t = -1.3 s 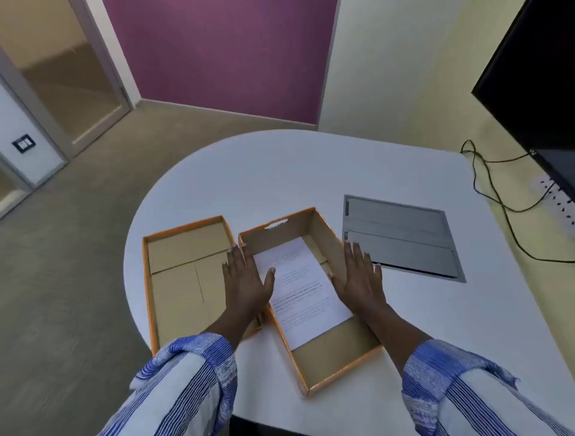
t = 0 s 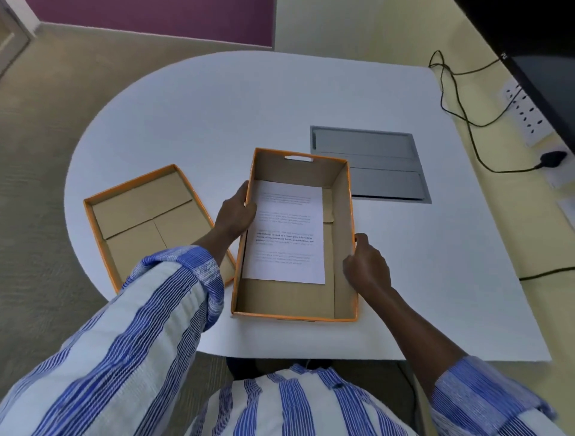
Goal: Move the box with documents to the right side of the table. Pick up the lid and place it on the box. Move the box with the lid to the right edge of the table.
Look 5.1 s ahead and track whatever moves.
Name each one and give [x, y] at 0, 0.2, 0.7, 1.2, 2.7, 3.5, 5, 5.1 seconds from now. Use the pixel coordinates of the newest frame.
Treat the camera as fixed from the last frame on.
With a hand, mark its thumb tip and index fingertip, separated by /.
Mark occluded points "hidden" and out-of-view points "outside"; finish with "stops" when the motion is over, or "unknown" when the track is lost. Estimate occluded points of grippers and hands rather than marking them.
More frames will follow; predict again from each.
orange cardboard box with documents: [296, 236] [296, 243] [295, 250] stops
orange box lid: [155, 232] [155, 232] [155, 232] [150, 243] [210, 184] [311, 222] [297, 243] [298, 246]
left hand: [252, 199]/[251, 179] [252, 209]/[250, 190] [193, 197]/[179, 192] [118, 274]/[98, 275] [166, 205]/[177, 213] [268, 218]/[252, 208] [256, 315]/[242, 295] [257, 315]/[244, 298]
right hand: [353, 259]/[357, 241] [350, 263]/[356, 245] [252, 205]/[272, 175] [177, 255]/[193, 219] [258, 171]/[258, 168] [363, 263]/[356, 256] [345, 312]/[349, 297] [343, 312]/[348, 297]

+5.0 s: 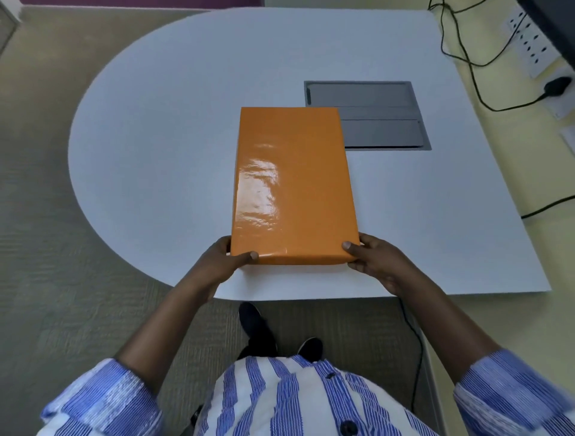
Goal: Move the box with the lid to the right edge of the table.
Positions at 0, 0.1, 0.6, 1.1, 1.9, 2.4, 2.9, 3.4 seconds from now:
orange cardboard box with documents: [292, 198] [292, 198] [292, 198] [292, 198] [319, 192] [435, 198] [474, 197] [510, 202]
orange box lid: [292, 183] [293, 184] [294, 185] [292, 187] [319, 188] [439, 193] [479, 193] [518, 197]
left hand: [257, 251]/[244, 239] [258, 252]/[246, 241] [273, 222]/[243, 186] [280, 165]/[257, 138] [275, 163]/[288, 174] [403, 171]/[400, 181] [438, 171]/[432, 178] [482, 174]/[464, 182]
right hand: [343, 245]/[347, 236] [340, 246]/[346, 236] [325, 217]/[352, 187] [298, 166]/[319, 141] [357, 162]/[363, 166] [496, 166]/[490, 173] [485, 178]/[506, 158] [494, 194]/[509, 172]

